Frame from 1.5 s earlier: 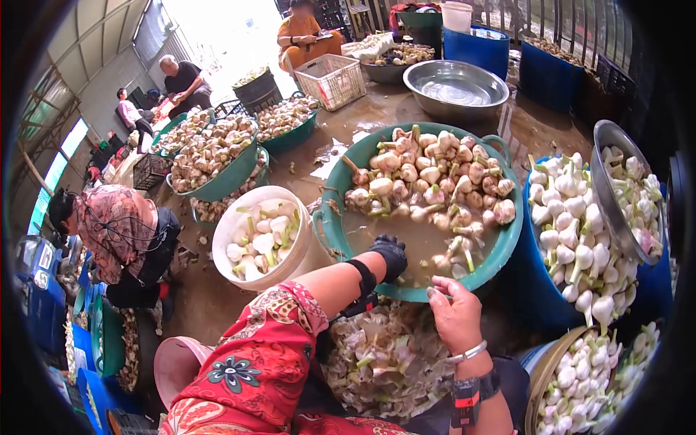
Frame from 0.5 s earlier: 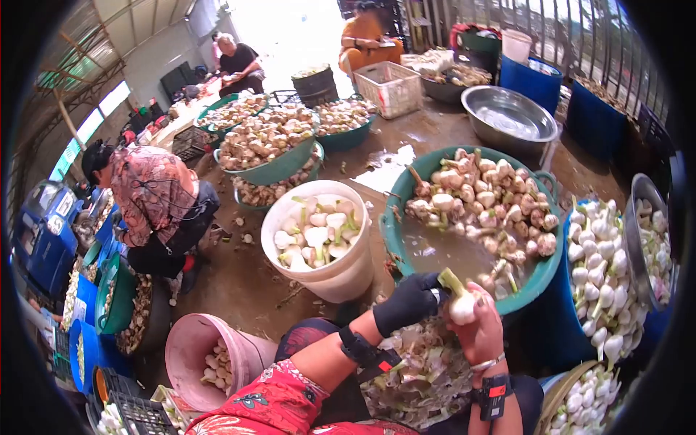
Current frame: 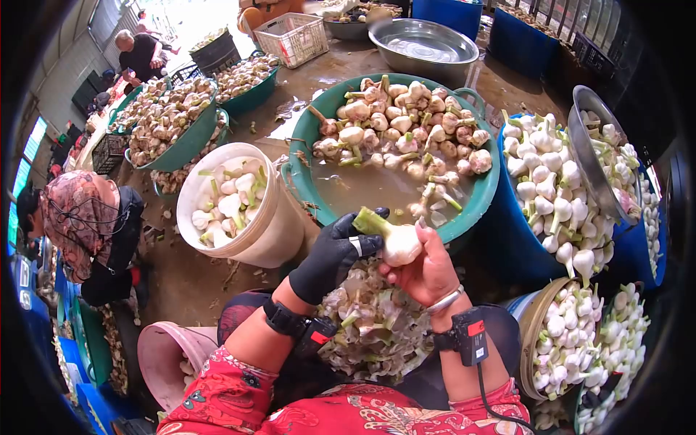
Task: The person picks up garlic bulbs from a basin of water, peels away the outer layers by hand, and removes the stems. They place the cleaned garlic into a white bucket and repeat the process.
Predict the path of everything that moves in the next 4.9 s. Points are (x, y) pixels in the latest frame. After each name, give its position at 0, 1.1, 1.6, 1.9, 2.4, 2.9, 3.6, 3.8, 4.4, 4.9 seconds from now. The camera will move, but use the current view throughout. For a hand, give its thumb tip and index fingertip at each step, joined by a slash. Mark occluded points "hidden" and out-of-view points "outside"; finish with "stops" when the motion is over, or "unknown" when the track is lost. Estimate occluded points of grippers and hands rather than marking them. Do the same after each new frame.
garlic bulb with green stem: (399, 243) (397, 242) (384, 253) (335, 211) hidden hidden hidden hidden hidden hidden
garlic bulb with short stem: hidden hidden hidden hidden (424, 213) (418, 212) (396, 236) (400, 236) (396, 250) (398, 244)
left hand: (376, 234)/(383, 216) (371, 239)/(380, 214) (363, 237)/(374, 228) (306, 195)/(326, 196) (262, 180)/(257, 161) (392, 210)/(392, 205) (375, 224)/(384, 216) (372, 227)/(381, 220) (372, 242)/(379, 232) (379, 245)/(386, 228)
right hand: (418, 225)/(390, 229) (389, 248)/(391, 226) (406, 231)/(394, 224) (464, 224)/(453, 211) (387, 280)/(391, 282) (475, 216)/(473, 216) (384, 256)/(395, 215) (394, 245)/(400, 218) (412, 238)/(385, 241) (412, 238)/(390, 231)

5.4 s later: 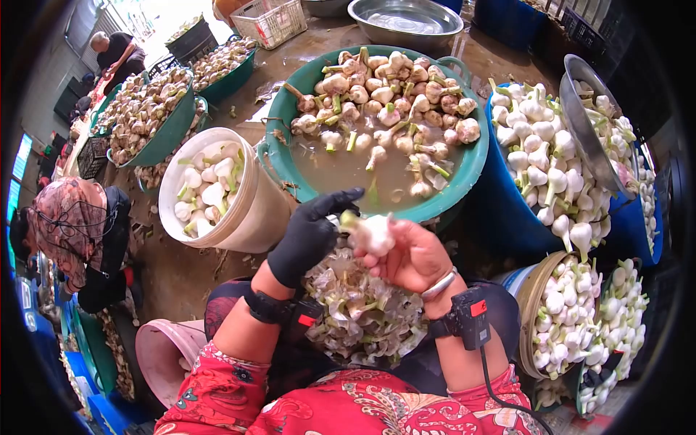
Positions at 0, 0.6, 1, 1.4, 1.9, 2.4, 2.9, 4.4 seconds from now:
garlic bulb with short stem: (375, 234) (372, 246) (376, 232) (376, 235) (355, 206) hidden hidden hidden
small garlic bulb: (377, 156) (377, 156) (377, 156) (377, 156) (377, 156) (377, 156) (421, 189) (371, 260)
left hand: (352, 225)/(360, 196) (347, 240)/(360, 224) (341, 226)/(352, 199) (355, 227)/(360, 219) (338, 213)/(344, 196) (342, 184)/(343, 164) (373, 190)/(382, 186) (367, 238)/(374, 213)
right hand: (392, 218)/(364, 228) (387, 225)/(367, 245) (384, 226)/(368, 218) (388, 211)/(388, 211) (362, 241)/(367, 244) (425, 197)/(420, 196) (437, 201)/(439, 182) (378, 240)/(364, 255)

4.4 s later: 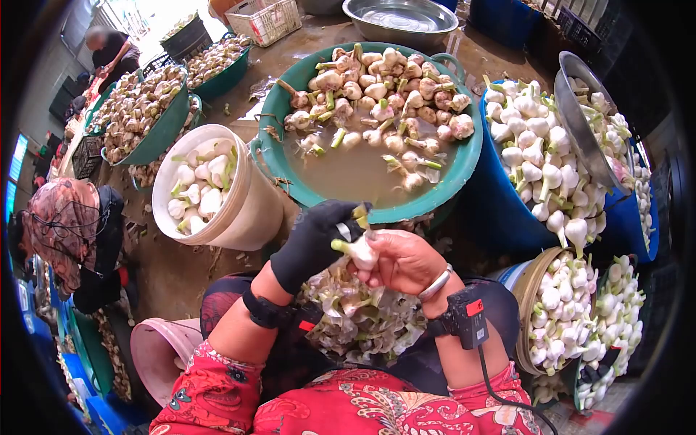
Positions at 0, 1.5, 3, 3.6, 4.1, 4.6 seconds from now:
small garlic bulb: (362, 252) (129, 341) hidden hidden hidden hidden
garlic bulb with curved green stem: hidden hidden (376, 203) (376, 215) (376, 221) (348, 201)
left hand: (360, 233)/(367, 208) (125, 298)/(118, 310) (347, 187)/(357, 181) (355, 207)/(361, 199) (333, 204)/(338, 184) (336, 204)/(340, 187)
right hand: (371, 235)/(356, 250) (357, 259)/(358, 266) (364, 217)/(381, 185) (386, 206)/(376, 200) (394, 207)/(369, 205) (356, 257)/(355, 249)

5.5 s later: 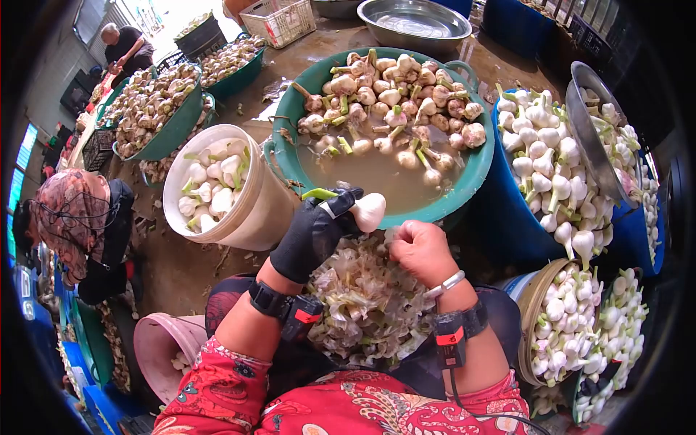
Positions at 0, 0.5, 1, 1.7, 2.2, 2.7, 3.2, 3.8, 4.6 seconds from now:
large garlic bulb with long stem: hidden hidden hidden (391, 219) (386, 229) (378, 263) (383, 253) (348, 214) (288, 174)
left hand: (347, 205)/(356, 192) (314, 170)/(319, 152) (355, 156)/(365, 139) (356, 209)/(360, 193) (360, 218)/(371, 212) (363, 231)/(373, 208) (367, 233)/(372, 217) (328, 195)/(334, 186) (265, 174)/(266, 163)
right hand: (389, 251)/(389, 248) (368, 278)/(375, 277) (386, 249)/(386, 237) (374, 234)/(392, 197) (387, 228)/(383, 208) (386, 242)/(363, 250) (383, 225)/(376, 219) (358, 287)/(355, 280) (370, 259)/(378, 267)

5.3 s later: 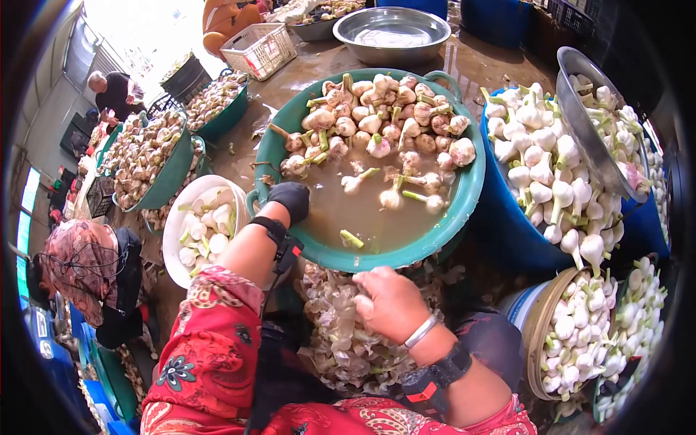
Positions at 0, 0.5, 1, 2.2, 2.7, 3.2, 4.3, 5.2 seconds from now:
garlic bulb with stubby green stem: (320, 251) (346, 279) (354, 279) (351, 318) (352, 287) (308, 262) (224, 238) hidden
left hand: (304, 205)/(301, 204) (325, 287)/(335, 263) (334, 272)/(344, 257) (331, 293)/(345, 282) (337, 297)/(341, 271) (288, 258)/(304, 250) (218, 257)/(227, 255) (323, 226)/(334, 221)
right hand: (361, 301)/(358, 280) (348, 294)/(350, 253) (349, 293)/(354, 253) (358, 291)/(340, 306) (354, 285)/(350, 277) (348, 316)/(340, 310) (367, 274)/(370, 274) (368, 270)/(376, 233)

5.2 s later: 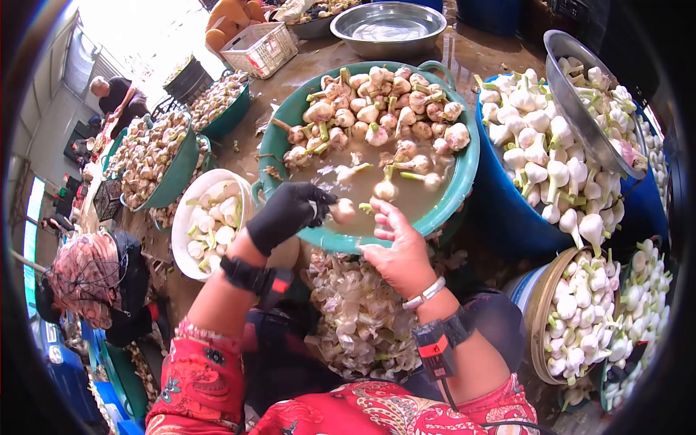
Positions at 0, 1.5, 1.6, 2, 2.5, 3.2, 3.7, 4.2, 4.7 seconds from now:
small pinkish garlic bulb: (341, 210) (354, 257) (353, 260) (353, 296) (358, 276) (344, 273) (328, 250) (154, 342) hidden
left hand: (322, 207)/(333, 203) (336, 265)/(340, 255) (336, 264)/(341, 253) (335, 262)/(338, 237) (340, 269)/(346, 258) (325, 261)/(335, 258) (317, 252)/(324, 233) (147, 322)/(143, 323) (367, 198)/(363, 183)
right hand: (365, 246)/(372, 210) (358, 245)/(352, 251) (345, 255)/(353, 250) (347, 289)/(344, 292) (360, 247)/(355, 239) (353, 255)/(351, 254) (358, 278)/(352, 270) (390, 229)/(385, 225) (450, 201)/(442, 197)

